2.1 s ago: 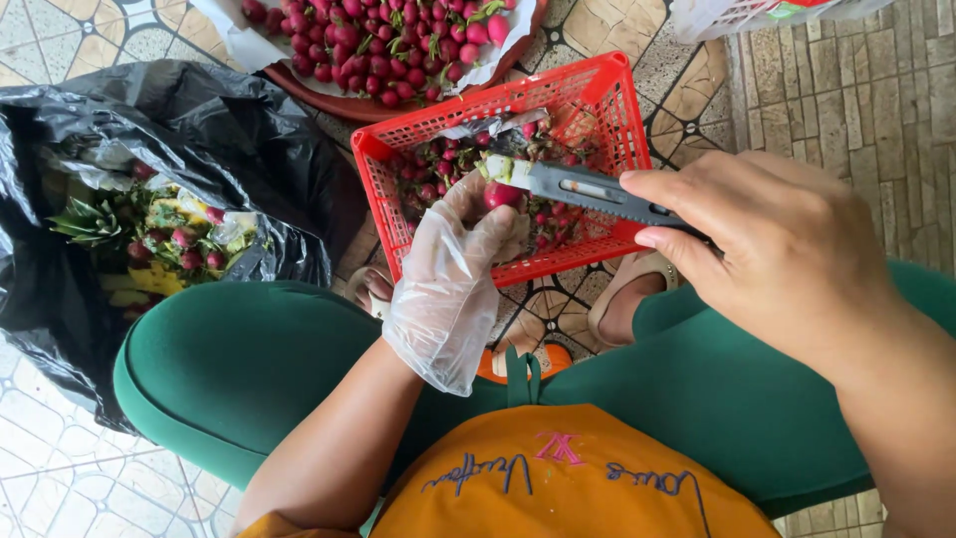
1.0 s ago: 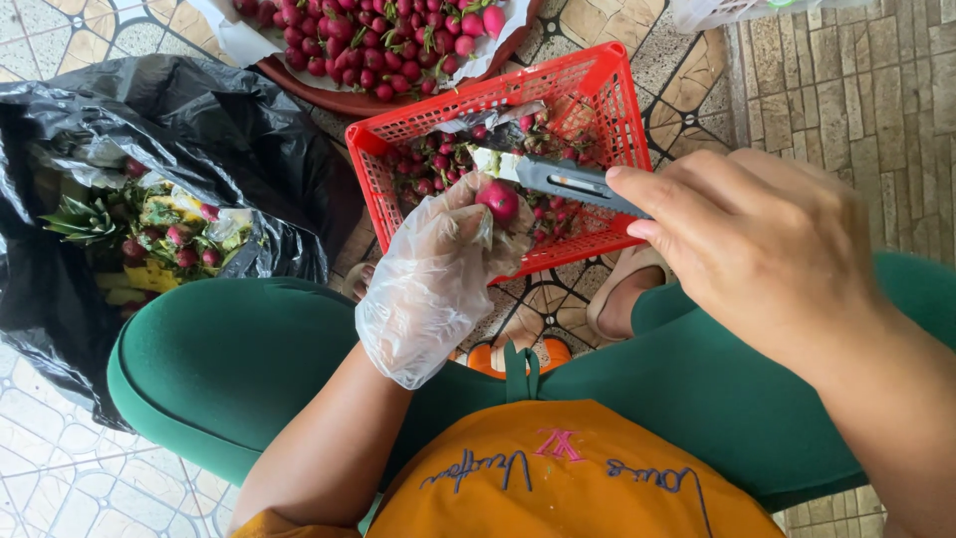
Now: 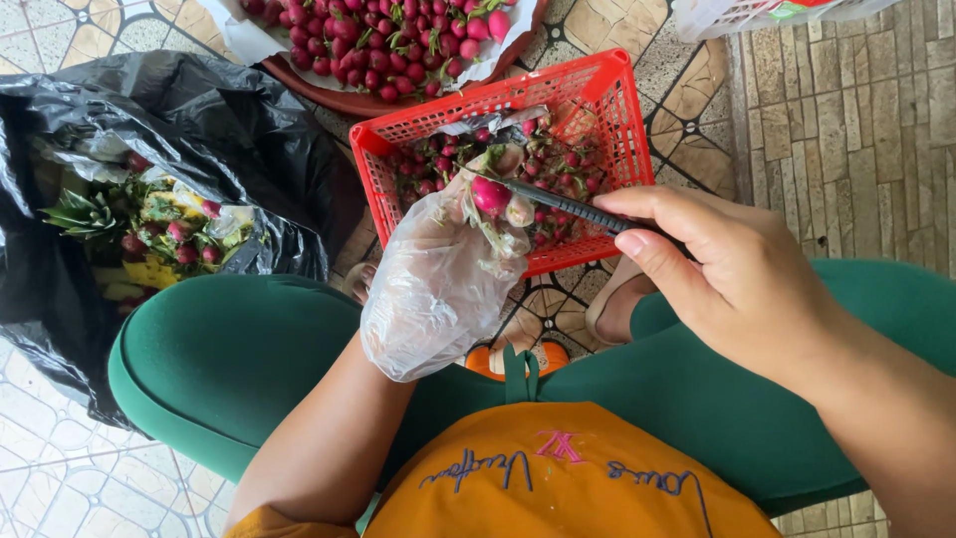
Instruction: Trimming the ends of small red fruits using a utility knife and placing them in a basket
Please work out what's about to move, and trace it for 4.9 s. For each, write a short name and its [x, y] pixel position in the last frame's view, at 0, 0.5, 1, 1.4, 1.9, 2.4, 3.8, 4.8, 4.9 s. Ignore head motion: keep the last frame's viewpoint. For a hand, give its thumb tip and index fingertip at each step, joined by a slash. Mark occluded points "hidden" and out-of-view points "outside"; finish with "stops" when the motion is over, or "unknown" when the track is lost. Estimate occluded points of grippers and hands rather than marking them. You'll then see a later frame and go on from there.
gray utility knife: [580, 211] [576, 204] [578, 207] [589, 211] [630, 178] [632, 190] [561, 207] [550, 219] [556, 208]
small red radish: [490, 194] [492, 195] [492, 200] [501, 208] [485, 213] [482, 214] [469, 201] stops
left hand: [475, 178]/[513, 144] [474, 190]/[498, 180] [493, 195]/[515, 170] [480, 205]/[526, 171] [457, 211]/[532, 164] [476, 223]/[521, 153] [467, 198]/[492, 125] [452, 199]/[477, 134] [468, 214]/[483, 134]
right hand: [632, 240]/[609, 202] [633, 237]/[611, 198] [639, 239]/[611, 206] [640, 239]/[613, 210] [681, 207]/[660, 173] [679, 222]/[658, 185] [629, 267]/[594, 224] [637, 266]/[563, 227] [628, 248]/[573, 218]

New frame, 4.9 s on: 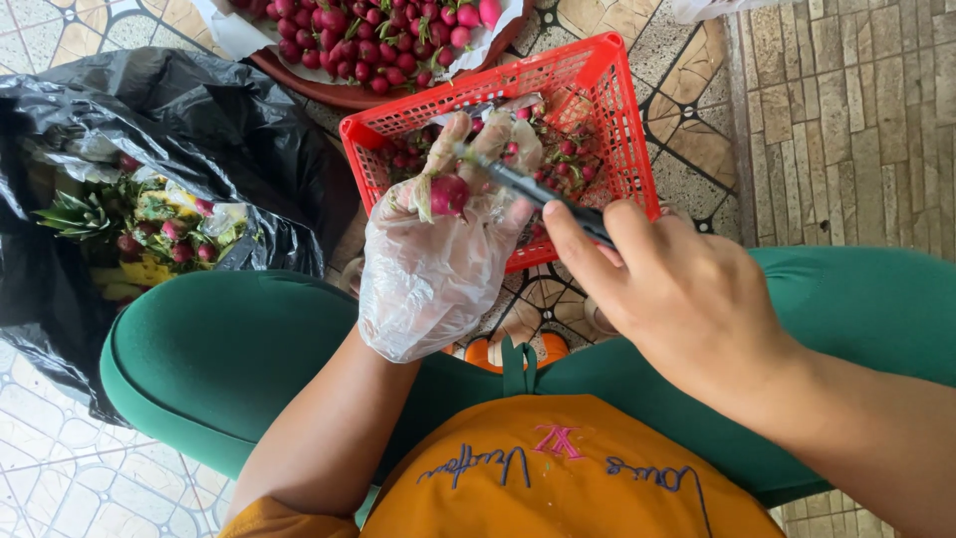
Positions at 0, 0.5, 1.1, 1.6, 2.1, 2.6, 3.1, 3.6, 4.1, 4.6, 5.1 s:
gray utility knife: [544, 197] [630, 159] [704, 143] [745, 166] [731, 170] [706, 162] [699, 148] [626, 191] [584, 197] [587, 195] [593, 189]
small red radish: hidden hidden hidden hidden hidden hidden [503, 181] [512, 163] [486, 169] [472, 169] [471, 165]
left hand: [453, 205]/[468, 122] [466, 173]/[455, 170] [374, 16]/[364, 52] [507, 174]/[503, 157] [436, 247]/[441, 237] [451, 244]/[451, 249] [510, 192]/[524, 164] [499, 170]/[516, 153] [502, 188]/[483, 153] [488, 180]/[473, 148] [482, 179]/[479, 152]
right hand: [619, 237]/[562, 207] [679, 225]/[654, 163] [744, 205]/[725, 132] [774, 204]/[750, 142] [772, 213]/[747, 153] [759, 216]/[735, 160] [756, 206]/[729, 138] [666, 243]/[653, 187] [623, 234]/[599, 191] [631, 229]/[608, 192] [639, 228]/[615, 188]

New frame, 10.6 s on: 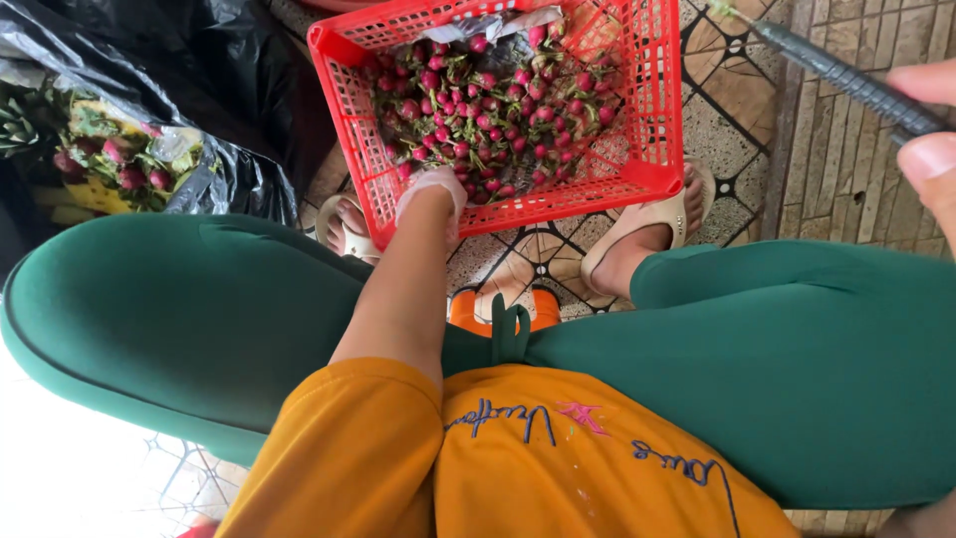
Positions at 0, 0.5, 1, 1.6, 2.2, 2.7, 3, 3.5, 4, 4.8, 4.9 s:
gray utility knife: hidden hidden [839, 90] [848, 80] [740, 152] [641, 182] [618, 157] [643, 171] [695, 133] [663, 184] [662, 184]
small red radish: hidden hidden hidden hidden [551, 114] [509, 108] [497, 92] [472, 131] [479, 130] [461, 173] [453, 177]
left hand: [445, 218]/[445, 202] [453, 208]/[426, 190] [562, 155]/[576, 153] [561, 124]/[572, 132] [522, 102]/[530, 101] [499, 130]/[485, 70] [491, 108]/[491, 85] [450, 134]/[485, 105] [453, 137]/[489, 122] [462, 199]/[541, 134] [458, 202]/[531, 147]

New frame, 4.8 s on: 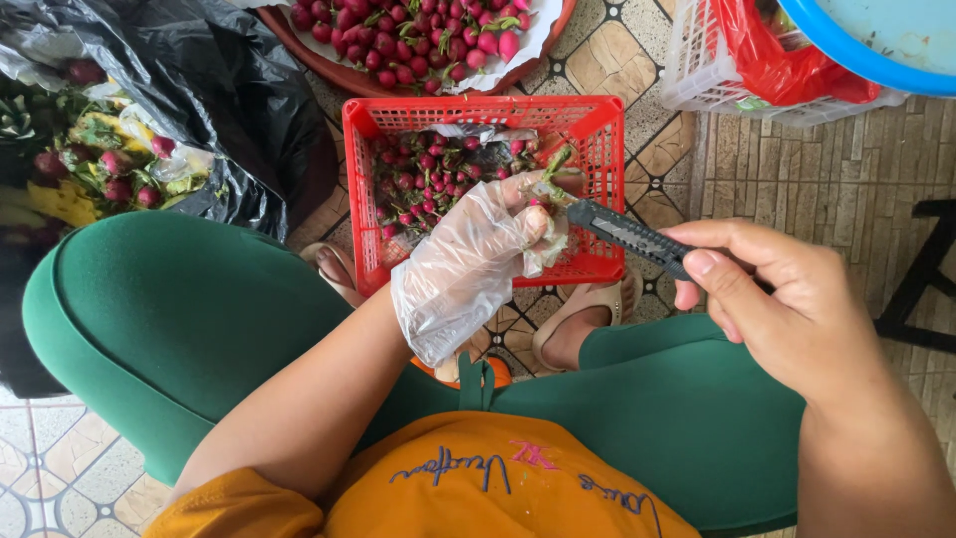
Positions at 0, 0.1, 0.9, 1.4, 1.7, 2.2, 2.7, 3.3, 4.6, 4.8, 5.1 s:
gray utility knife: [645, 242] [644, 242] [661, 213] [646, 226] [644, 219] [644, 213] [638, 222] [620, 225] [632, 226] [651, 223] [681, 204]
small red radish: [536, 205] [535, 205] [533, 201] [534, 196] [535, 193] [531, 192] [528, 187] [523, 189] [525, 215] [531, 208] [520, 196]
left hand: [544, 217]/[586, 191] [545, 217]/[583, 196] [556, 219]/[561, 167] [550, 211]/[556, 174] [548, 207]/[555, 178] [544, 203]/[555, 167] [540, 200]/[549, 170] [532, 198]/[532, 190] [519, 210]/[537, 187] [520, 220]/[558, 176] [508, 204]/[543, 155]
right hand: [698, 261]/[672, 236] [699, 260]/[673, 236] [700, 245]/[683, 219] [691, 249]/[674, 224] [687, 249]/[674, 218] [689, 245]/[672, 216] [678, 251]/[660, 221] [656, 255]/[641, 229] [662, 257]/[649, 225] [679, 252]/[664, 219] [710, 237]/[697, 201]

